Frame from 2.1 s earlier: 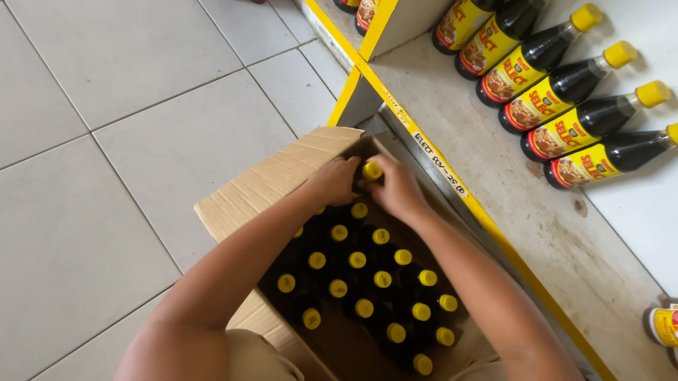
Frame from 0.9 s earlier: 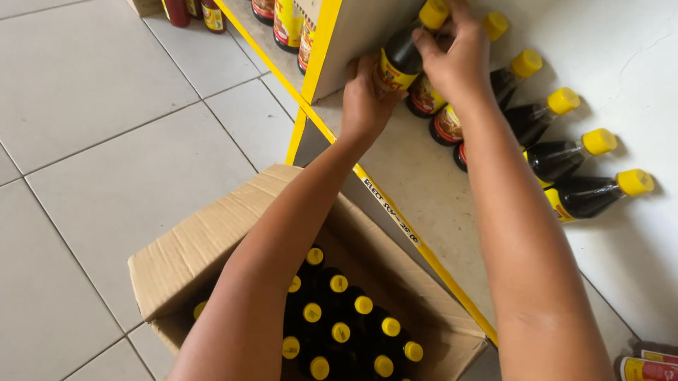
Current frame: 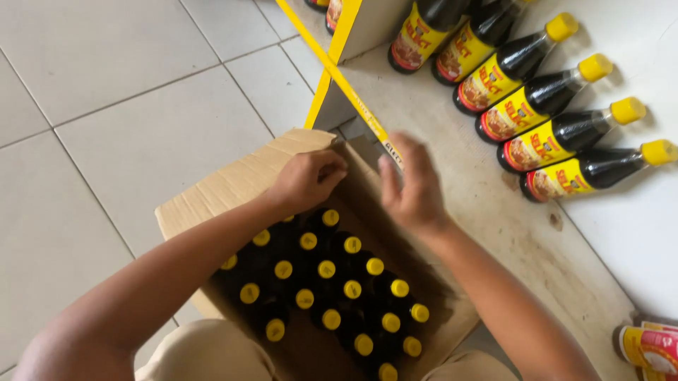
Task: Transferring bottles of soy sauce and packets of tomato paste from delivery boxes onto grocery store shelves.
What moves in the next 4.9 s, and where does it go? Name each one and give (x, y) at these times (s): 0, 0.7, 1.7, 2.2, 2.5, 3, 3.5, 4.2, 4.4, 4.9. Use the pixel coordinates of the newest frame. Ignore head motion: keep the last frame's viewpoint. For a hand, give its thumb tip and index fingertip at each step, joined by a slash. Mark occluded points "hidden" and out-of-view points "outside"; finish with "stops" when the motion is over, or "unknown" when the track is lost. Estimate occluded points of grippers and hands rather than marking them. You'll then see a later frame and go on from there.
soy sauce bottle with yellow cap: (326, 223) (336, 213) (464, 88) (456, 55) (452, 56) (439, 76) stops
soy sauce bottle with yellow cap: (345, 249) (345, 249) (345, 249) (345, 249) (345, 249) (345, 249) (342, 239) (354, 236) (368, 229) (516, 106)
left hand: (342, 175)/(342, 166) (337, 212)/(333, 210) (439, 130)/(440, 67) (435, 94)/(422, 56) (438, 91)/(422, 60) (371, 160)/(368, 151) (332, 242)/(352, 228) (343, 246)/(351, 221) (362, 237)/(359, 210) (502, 121)/(478, 91)
right hand: (386, 159)/(394, 138) (330, 223)/(332, 208) (482, 69)/(489, 61) (475, 23)/(486, 17) unknown

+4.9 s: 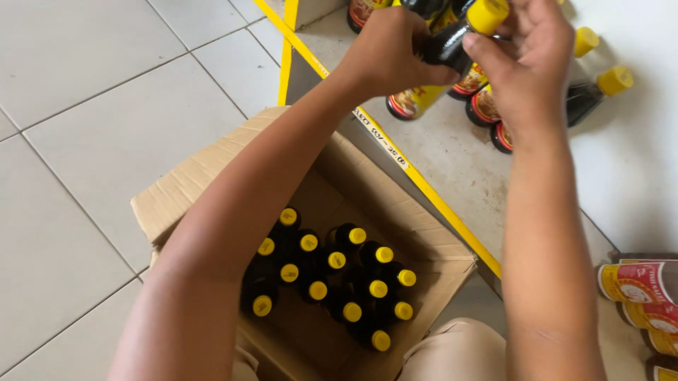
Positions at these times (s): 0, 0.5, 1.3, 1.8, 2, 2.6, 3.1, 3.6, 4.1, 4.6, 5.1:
soy sauce bottle with yellow cap: (445, 60) (443, 47) (424, 79) stops
soy sauce bottle with yellow cap: (349, 238) (349, 238) (349, 238) (351, 244) (351, 242) (363, 211) (452, 95) (469, 80) (474, 83) (460, 95) (460, 95)
left hand: (448, 81)/(424, 57) (429, 84)/(414, 59) (360, 201)/(365, 192) (330, 249)/(336, 236) (332, 249)/(338, 236) (351, 228)/(365, 196) (451, 110)/(450, 74) (462, 104)/(441, 71) (443, 107)/(434, 85) (367, 203)/(364, 195) (346, 263)/(380, 248)
right hand: (466, 40)/outside (417, 90)/(430, 73) (393, 202)/(393, 194) (356, 260)/(356, 233) (353, 258)/(351, 231) (368, 225)/(368, 204) (458, 140)/(472, 83) (435, 120)/(460, 106) (445, 110)/(465, 100) (390, 207)/(392, 200) (380, 276)/(377, 248)

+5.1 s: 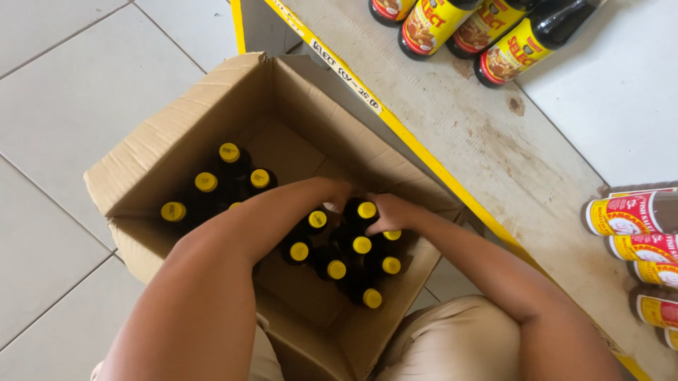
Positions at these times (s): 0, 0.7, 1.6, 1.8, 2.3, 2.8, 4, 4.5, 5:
soy sauce bottle with yellow cap: (359, 212) (353, 180) (490, 39) (489, 39) (497, 36) stops
soy sauce bottle with yellow cap: (388, 234) (388, 234) (388, 234) (388, 234) (388, 234) (388, 228) (536, 133) (539, 68) (537, 67)
left hand: (335, 224)/(368, 205) (334, 195)/(351, 170) (467, 58)/(459, 17) (458, 67)/(449, 32) (425, 129)/(432, 105) (368, 226)/(377, 202) (499, 176)/(500, 128) (510, 100)/(505, 57) (506, 97)/(500, 60)
right hand: (370, 233)/(365, 206) (359, 198)/(357, 164) (448, 83)/(481, 31) (447, 80)/(482, 33) (458, 124)/(476, 108) (398, 242)/(392, 223) (482, 190)/(519, 123) (485, 107)/(524, 64) (479, 102)/(521, 71)

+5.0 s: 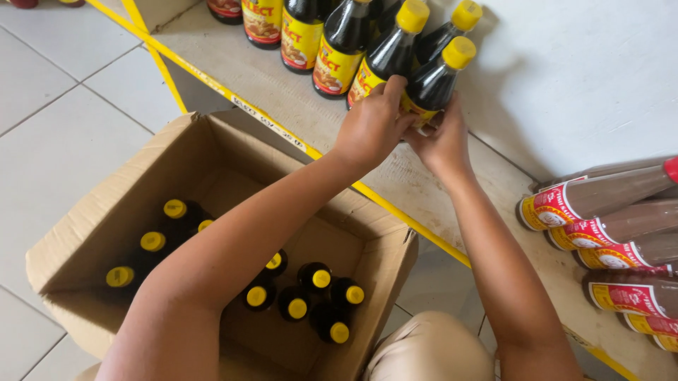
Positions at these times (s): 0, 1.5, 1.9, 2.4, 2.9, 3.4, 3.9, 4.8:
soy sauce bottle with yellow cap: (315, 277) (338, 254) (381, 208) (491, 109) (482, 74) (471, 92) stops
soy sauce bottle with yellow cap: (346, 292) (346, 292) (346, 292) (346, 292) (346, 292) (346, 292) (346, 279) (357, 250)
left hand: (416, 118)/(401, 87) (339, 275)/(338, 251) (383, 221)/(375, 183) (465, 143)/(478, 82) (464, 108)/(472, 85) (439, 166)/(453, 143) (353, 256)/(353, 234) (347, 277)/(360, 247)
right hand: (399, 125)/(430, 91) (341, 276)/(326, 247) (393, 229)/(388, 194) (492, 117)/(494, 97) (480, 87)/(489, 71) (510, 106)/(532, 93) (362, 289)/(363, 260) (365, 266)/(360, 237)

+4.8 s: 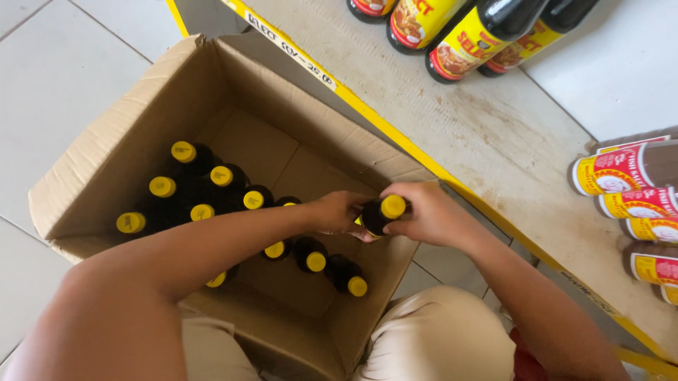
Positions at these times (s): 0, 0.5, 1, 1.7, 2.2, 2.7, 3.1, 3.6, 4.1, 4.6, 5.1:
soy sauce bottle with yellow cap: (378, 216) (552, 127) (567, 46) (581, 54) stops
soy sauce bottle with yellow cap: (288, 204) (288, 204) hidden hidden hidden (309, 226) (339, 180) (600, 139) (631, 100) (645, 91) (611, 80)
left hand: (366, 242)/(378, 211) (509, 171)/(518, 112) (553, 85)/(546, 29) (487, 138)/(498, 107) (305, 225)/(303, 209) (305, 236)/(304, 214) (334, 215)/(333, 161) (551, 182)/(588, 104) (588, 128)/(627, 71) (595, 125)/(643, 77) (357, 176)/(361, 147)
right hand: (389, 234)/(384, 203) (501, 183)/(547, 132) (544, 78)/(573, 49) (549, 112)/(598, 86) (329, 224)/(321, 196) (304, 239)/(302, 222) (338, 212)/(335, 179) (562, 180)/(599, 135) (595, 121)/(648, 94) (600, 123)/(650, 104) (416, 194)/(415, 163)

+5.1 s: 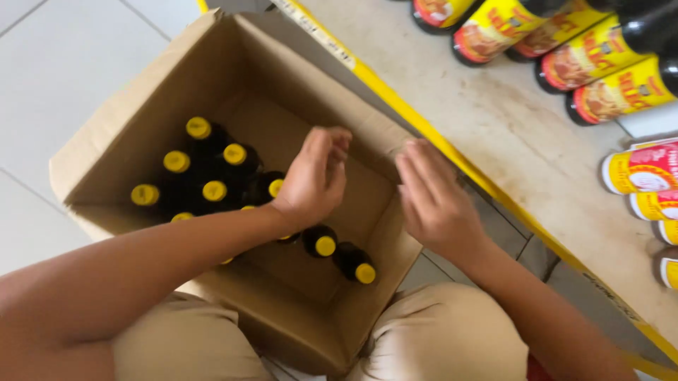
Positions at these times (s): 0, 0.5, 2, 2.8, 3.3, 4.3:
soy sauce bottle with yellow cap: (355, 264) (360, 259) (560, 52) (547, 32) (547, 46) (547, 46)
left hand: (349, 165)/(354, 135) (348, 285)/(344, 265) (512, 124)/(554, 5) (489, 86)/(493, 35) (428, 120)/(429, 88) (329, 256)/(321, 232)
right hand: (407, 186)/(407, 154) (381, 263)/(351, 236) (527, 79)/(556, 48) (502, 88)/(529, 53) (477, 139)/(492, 137) (335, 257)/(326, 229)

